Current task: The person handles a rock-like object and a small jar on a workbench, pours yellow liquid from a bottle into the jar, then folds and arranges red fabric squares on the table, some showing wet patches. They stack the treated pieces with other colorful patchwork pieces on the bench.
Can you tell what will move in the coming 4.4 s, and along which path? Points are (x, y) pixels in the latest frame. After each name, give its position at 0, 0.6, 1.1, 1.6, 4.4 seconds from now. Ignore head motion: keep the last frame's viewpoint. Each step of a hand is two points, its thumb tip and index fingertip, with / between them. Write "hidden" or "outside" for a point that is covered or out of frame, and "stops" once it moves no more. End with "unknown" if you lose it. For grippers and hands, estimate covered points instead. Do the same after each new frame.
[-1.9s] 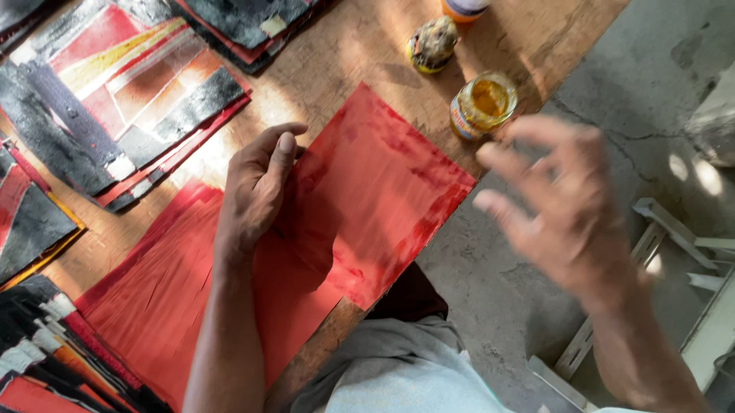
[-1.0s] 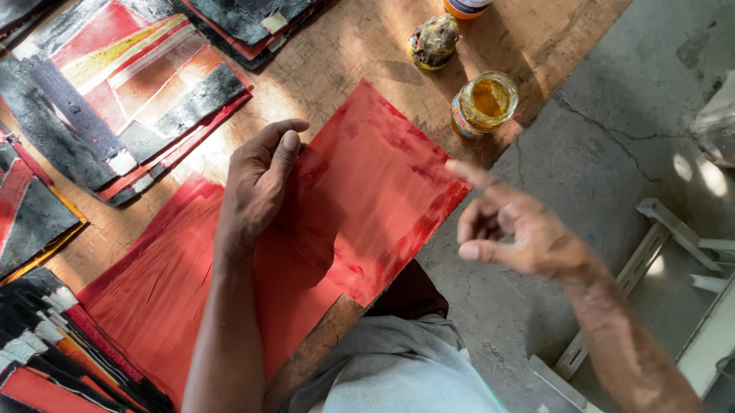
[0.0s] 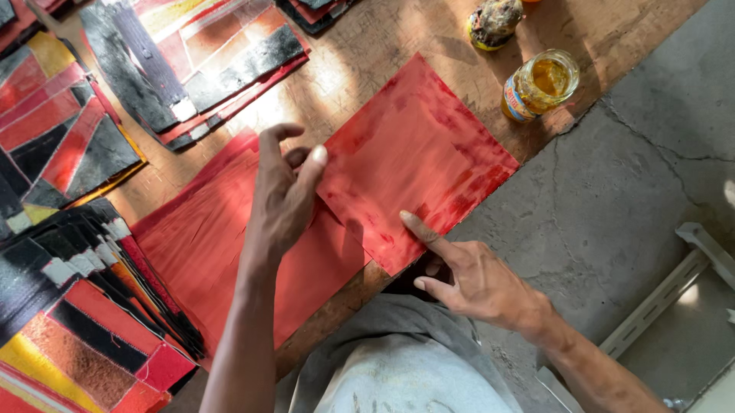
red fabric square with wet edges: (411, 163) (413, 158) (411, 161) (251, 165) outside
left hand: (321, 149)/(300, 129) (372, 206)/(364, 178) (371, 204)/(362, 145) (241, 208)/(244, 42) unknown
right hand: (421, 295)/(400, 221) (518, 217)/(504, 162) (528, 198)/(559, 127) (400, 105)/(376, 69) outside

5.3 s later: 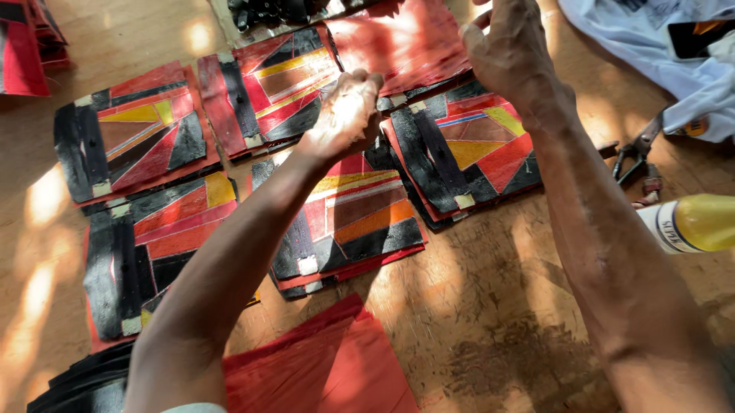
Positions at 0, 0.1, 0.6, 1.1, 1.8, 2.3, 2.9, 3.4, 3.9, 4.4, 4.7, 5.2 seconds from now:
plain red fabric square: (327, 384) (327, 384) (327, 384) (327, 384) (327, 384) (327, 384) (349, 387) (356, 411) outside (481, 397) (494, 350) (529, 362)
left hand: (380, 85)/(386, 77) (369, 73)/(365, 64) (377, 70)/(388, 72) (398, 81)/(390, 77) (398, 66)/(402, 50) (394, 244)/(392, 246) (311, 389)/(312, 387) outside outside (477, 340)/(483, 296) (471, 337)/(470, 293) (501, 371)/(513, 295)
right hand: (458, 13)/outside (460, 29)/outside (432, 76)/(440, 18) (420, 69)/(431, 22) (459, 10)/outside (436, 190)/(458, 153) (379, 404)/(379, 349) outside/(389, 320) outside outside outside/(632, 391) outside

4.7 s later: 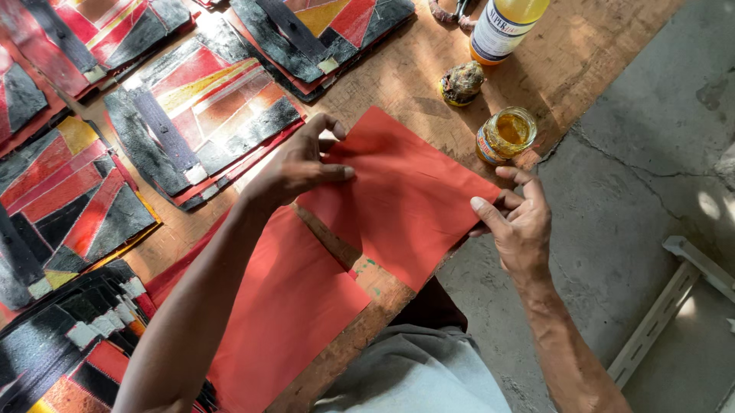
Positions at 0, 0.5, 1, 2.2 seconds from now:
plain red fabric square: (400, 195) (410, 178) (413, 191) (413, 191)
left hand: (351, 171)/(346, 139) (359, 170)/(360, 109) (366, 183)/(364, 110) (386, 174)/(387, 141)
right hand: (475, 202)/(499, 170) (495, 214)/(522, 180) (512, 202)/(546, 161) (530, 188)/(525, 121)

